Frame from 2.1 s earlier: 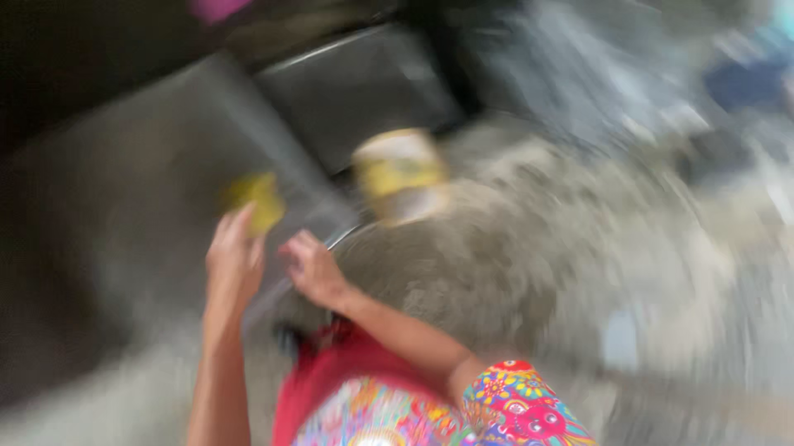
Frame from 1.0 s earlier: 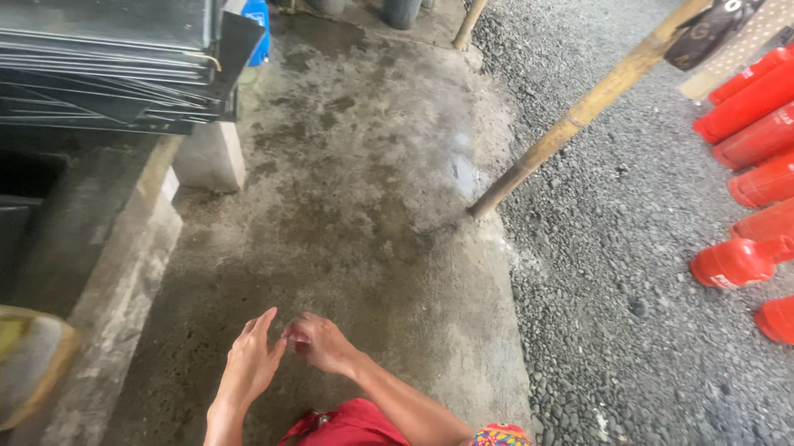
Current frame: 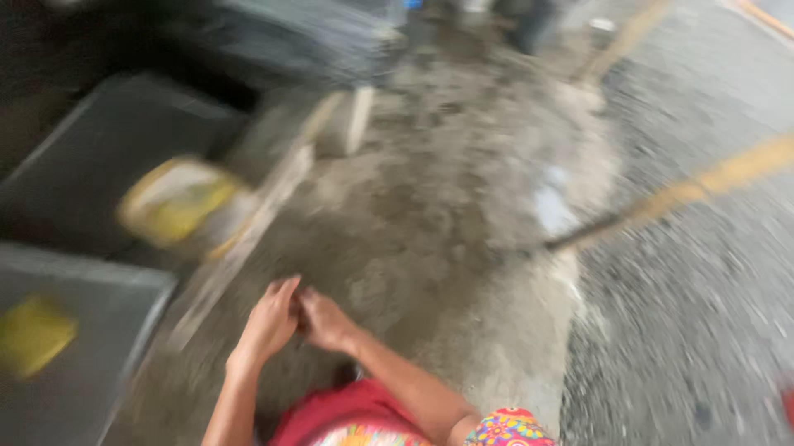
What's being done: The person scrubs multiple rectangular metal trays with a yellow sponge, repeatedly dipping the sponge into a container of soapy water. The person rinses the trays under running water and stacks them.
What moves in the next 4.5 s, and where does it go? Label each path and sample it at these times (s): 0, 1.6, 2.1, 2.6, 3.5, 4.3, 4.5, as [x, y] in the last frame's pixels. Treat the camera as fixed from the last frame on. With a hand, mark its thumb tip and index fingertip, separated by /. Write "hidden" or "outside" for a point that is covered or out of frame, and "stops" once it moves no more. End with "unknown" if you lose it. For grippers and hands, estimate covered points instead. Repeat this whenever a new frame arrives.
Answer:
yellow sponge: [34, 334] [34, 334] outside outside [28, 384] [148, 247] [111, 271]
rectangular metal tray: [62, 353] [108, 284] [139, 253] [130, 242] [131, 230] [118, 239] [94, 260]
left hand: [287, 311]/[295, 274] [75, 356]/[36, 378] [62, 344]/[30, 347] [57, 336]/[19, 340] [80, 343]/[34, 334] [75, 341]/[51, 343] [109, 335]/[81, 341]
right hand: [296, 322]/[289, 296] [223, 213]/[209, 195] [24, 207]/[20, 200] outside [144, 340]/[100, 329] [212, 225]/[202, 215] [177, 211]/[160, 208]

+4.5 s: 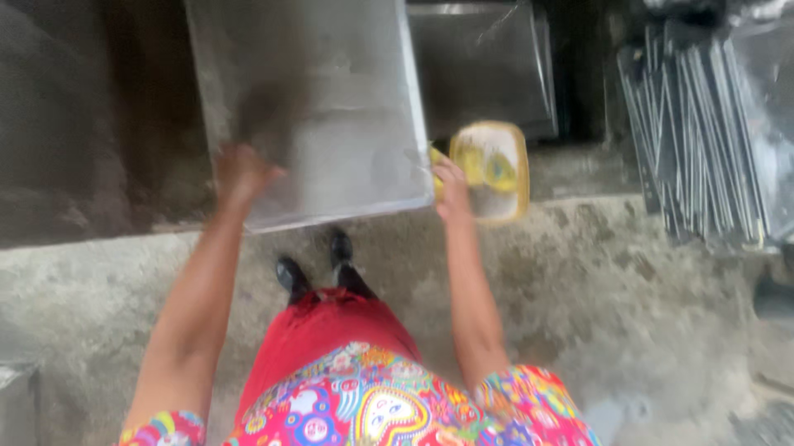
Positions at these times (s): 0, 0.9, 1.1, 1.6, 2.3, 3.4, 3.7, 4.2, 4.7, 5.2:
yellow sponge: [438, 171] [408, 83] [279, 84] [352, 33] [396, 144] [446, 162] [447, 163] [396, 114] [345, 64] outside
rectangular metal tray: [313, 99] [338, 103] [334, 77] [332, 68] [321, 66] [374, 44] [545, 50] [482, 31] stops
rectangular metal tray: hidden [221, 46] [221, 46] [221, 46] [221, 46] [221, 46] [221, 46] [221, 46] [314, 84] [299, 51]
left hand: [280, 157]/[256, 139] [259, 160]/[241, 129] [256, 117]/[242, 98] [257, 112]/[240, 91] [234, 118]/[229, 97] [306, 80]/[314, 60] [469, 82]/[501, 68] [441, 112]/[460, 85] [236, 107]/[228, 94] [232, 96]/[214, 83]
right hand: [432, 149]/[422, 135] [390, 68]/[381, 75] [305, 86]/[309, 82] [340, 27]/[340, 14] [400, 147]/[394, 122] [446, 188]/[434, 158] [435, 182]/[445, 149] [478, 169]/[476, 152] [332, 82]/[332, 54] outside

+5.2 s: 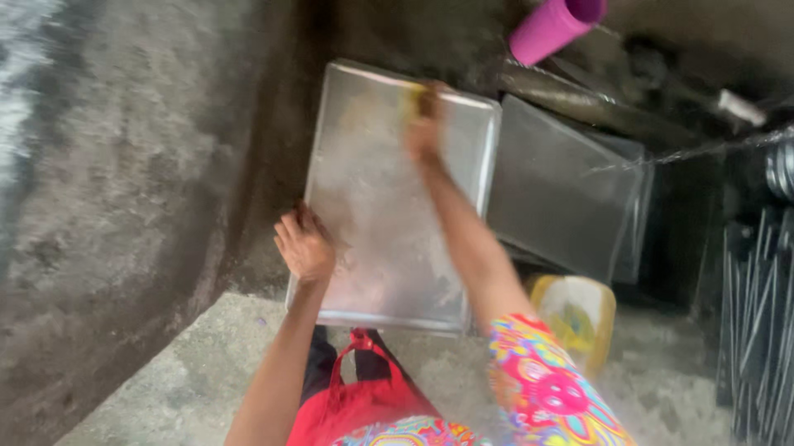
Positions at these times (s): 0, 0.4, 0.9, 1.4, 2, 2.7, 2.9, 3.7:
yellow sponge: [418, 102] [409, 194] [347, 288] [425, 268] [508, 282] [482, 181] [391, 109] [453, 266]
rectangular metal tray: [395, 198] [402, 210] [434, 235] [404, 228] [430, 245] [432, 216] [427, 224] [439, 238]
left hand: [314, 218]/[301, 202] [310, 225]/[299, 206] [328, 221]/[334, 209] [311, 223]/[304, 225] [336, 236]/[329, 224] [349, 228]/[338, 209] [351, 231]/[338, 213] [338, 225]/[339, 215]
right hand: [395, 97]/[402, 73] [359, 210]/[361, 187] [360, 294]/[362, 274] [405, 275]/[433, 256] [458, 294]/[477, 267] [437, 194]/[447, 167] [403, 138]/[407, 109] [423, 281]/[439, 260]

